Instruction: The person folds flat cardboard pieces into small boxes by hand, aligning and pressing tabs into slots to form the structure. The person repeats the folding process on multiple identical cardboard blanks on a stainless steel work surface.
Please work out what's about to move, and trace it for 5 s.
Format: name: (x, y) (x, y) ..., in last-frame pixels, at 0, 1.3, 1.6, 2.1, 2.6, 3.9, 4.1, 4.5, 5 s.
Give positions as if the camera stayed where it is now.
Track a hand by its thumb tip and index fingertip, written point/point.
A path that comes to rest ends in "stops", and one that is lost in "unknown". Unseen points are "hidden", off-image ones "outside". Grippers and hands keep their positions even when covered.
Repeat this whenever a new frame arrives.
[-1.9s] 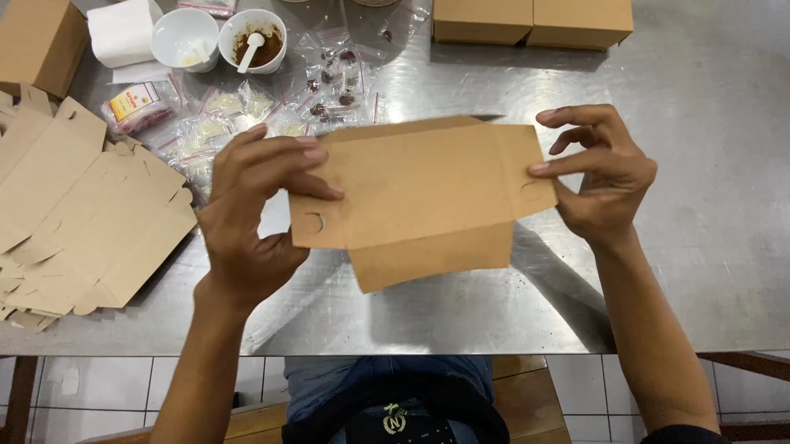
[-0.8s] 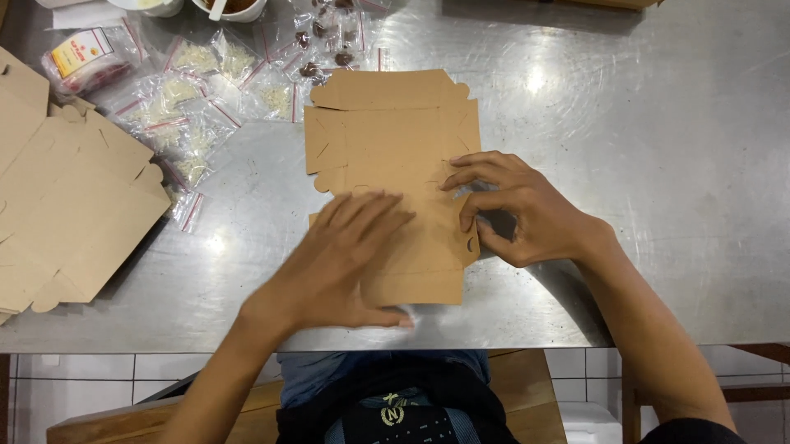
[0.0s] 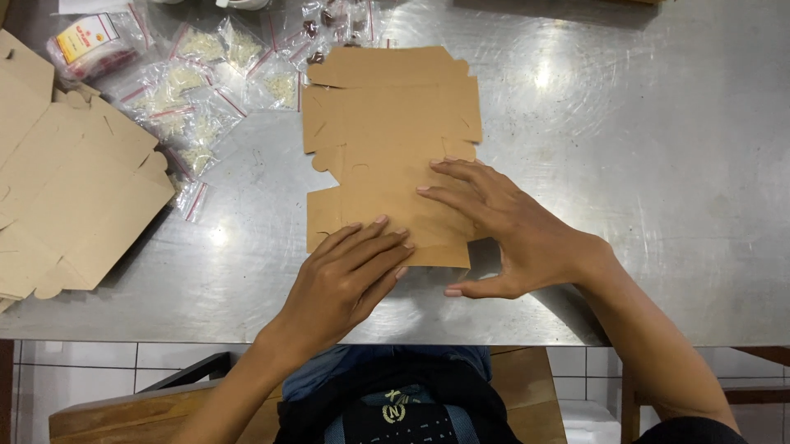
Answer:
left hand: (403, 271)/(412, 248) (446, 297)/(467, 215) (454, 284)/(446, 216) (452, 293)/(449, 219) (465, 286)/(447, 228) (433, 218)/(433, 222) (434, 219)/(431, 225) stops
right hand: (446, 297)/(420, 193) (496, 185)/(469, 141) (474, 196)/(452, 164) (458, 228)/(451, 146) (451, 188)/(459, 128) (456, 228)/(457, 123) (459, 238)/(456, 124) (451, 207)/(458, 119) (450, 169)/(465, 117)

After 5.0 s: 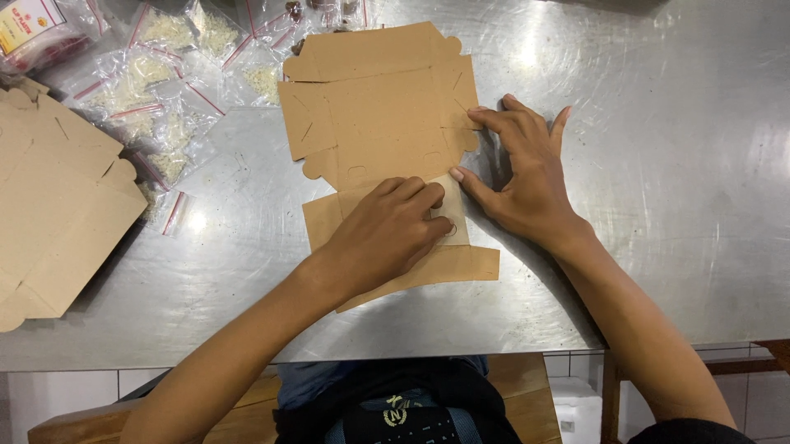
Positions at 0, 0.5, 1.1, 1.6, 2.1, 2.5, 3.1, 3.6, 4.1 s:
flat brown cardboard box blank: (388, 160) (388, 160) (389, 161) (389, 162) (388, 160) (389, 162) (390, 167) (384, 168) (373, 170)
left hand: (438, 226)/(429, 234) (438, 230)/(438, 232) (441, 230)/(437, 233) (438, 232)/(438, 225) (440, 249)/(434, 242) (442, 250)/(437, 240) (413, 225)/(422, 208) (303, 250)/(296, 211) (328, 274)/(295, 198)
right hand: (455, 172)/(472, 116) (457, 208)/(471, 116) (462, 245)/(467, 120) (458, 208)/(470, 117) (454, 173)/(476, 115) (459, 206)/(473, 116) (464, 246)/(464, 135) (460, 245)/(408, 190) (442, 241)/(370, 183)

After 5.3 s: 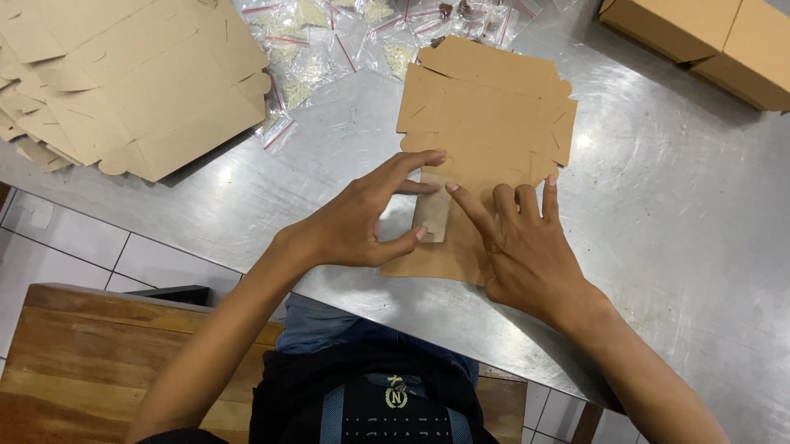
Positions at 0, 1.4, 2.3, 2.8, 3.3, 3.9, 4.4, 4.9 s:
left hand: (420, 236)/(443, 160) (415, 236)/(441, 142) (417, 231)/(442, 138) (421, 190)/(437, 130) (422, 204)/(440, 134) (416, 238)/(444, 140) (419, 223)/(443, 141) (418, 202)/(445, 162)
right hand: (491, 252)/(453, 185) (434, 225)/(447, 197) (432, 227)/(448, 202) (431, 227)/(445, 199) (433, 228)/(448, 201) (433, 228)/(447, 200) (432, 227)/(449, 201) (493, 207)/(470, 186)

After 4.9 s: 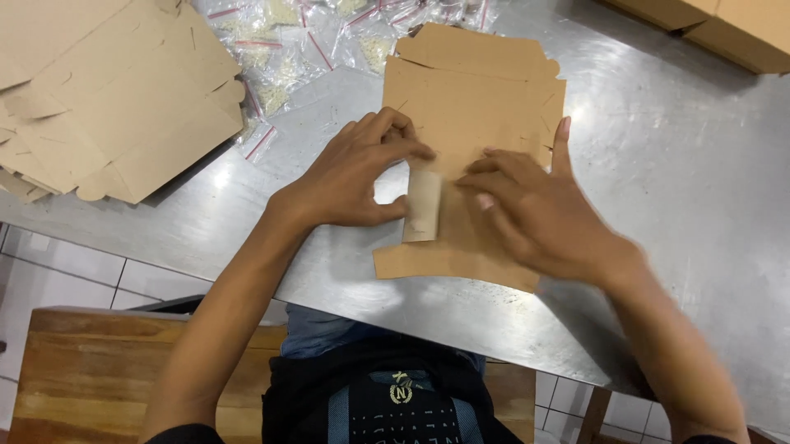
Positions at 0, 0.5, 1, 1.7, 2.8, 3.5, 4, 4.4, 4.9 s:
flat brown cardboard box blank: (469, 158) (485, 178) (515, 154) (457, 202) stops
left hand: (407, 203)/(432, 159) (415, 190)/(415, 177) (401, 127)/(355, 83) (428, 170)/(414, 135) (482, 241)/(497, 179) (473, 255)/(483, 209) (460, 264)/(481, 211) (461, 266)/(487, 220) (459, 261)/(490, 217)
right hand: (484, 203)/(459, 182) (585, 215)/(575, 196) (685, 143)/(692, 144) (511, 168)/(524, 163) (558, 193)/(538, 211) (504, 223)/(547, 128) (495, 217)/(558, 124) (507, 193)/(559, 119) (494, 218)/(559, 122)

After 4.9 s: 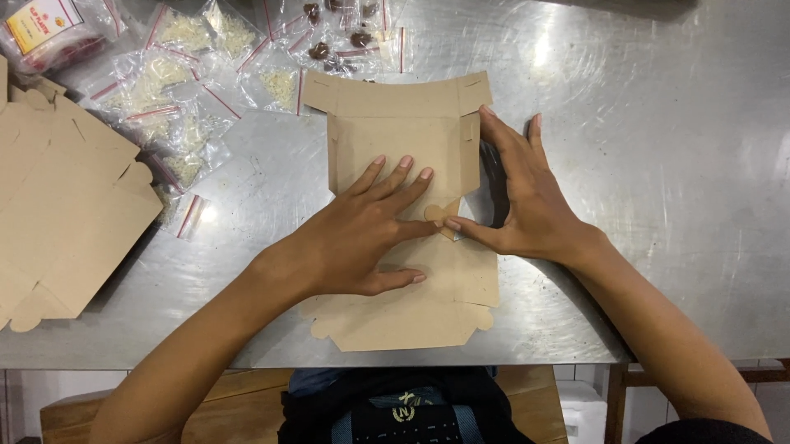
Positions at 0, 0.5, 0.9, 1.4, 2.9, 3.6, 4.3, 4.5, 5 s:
left hand: (423, 280)/(444, 225) (422, 277)/(439, 227) (421, 278)/(440, 230) (422, 278)/(437, 232) (421, 271)/(430, 221) stops
right hand: (448, 226)/(485, 114) (451, 208)/(488, 113) (450, 217)/(486, 111) (446, 237)/(485, 114) (446, 231)/(486, 111) (453, 200)/(486, 110) (443, 232)/(485, 112) (445, 225)/(485, 112) (453, 200)/(488, 109)

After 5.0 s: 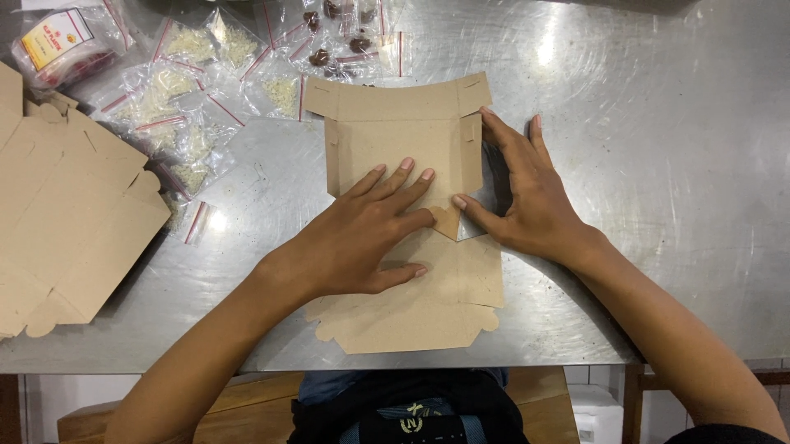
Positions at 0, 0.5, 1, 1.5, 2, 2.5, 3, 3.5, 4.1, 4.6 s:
flat brown cardboard box blank: (404, 216) (407, 227) (409, 231) (425, 240) stops
left hand: (424, 273)/(430, 227) (304, 217)/(300, 202) (348, 249)/(346, 245) (390, 290)/(382, 262) (365, 240)/(336, 226) (373, 245)/(341, 217) (385, 263)/(338, 216) (369, 237)/(333, 208) (374, 246)/(335, 208) (387, 261)/(336, 208)
right hand: (455, 201)/(486, 110) (458, 204)/(493, 115) (455, 211)/(451, 226) (421, 268)/(401, 249) (411, 274)/(386, 255) (410, 273)/(385, 252) (409, 272)/(384, 252) (410, 273)/(385, 251) (407, 274)/(390, 239) (407, 272)/(390, 239)

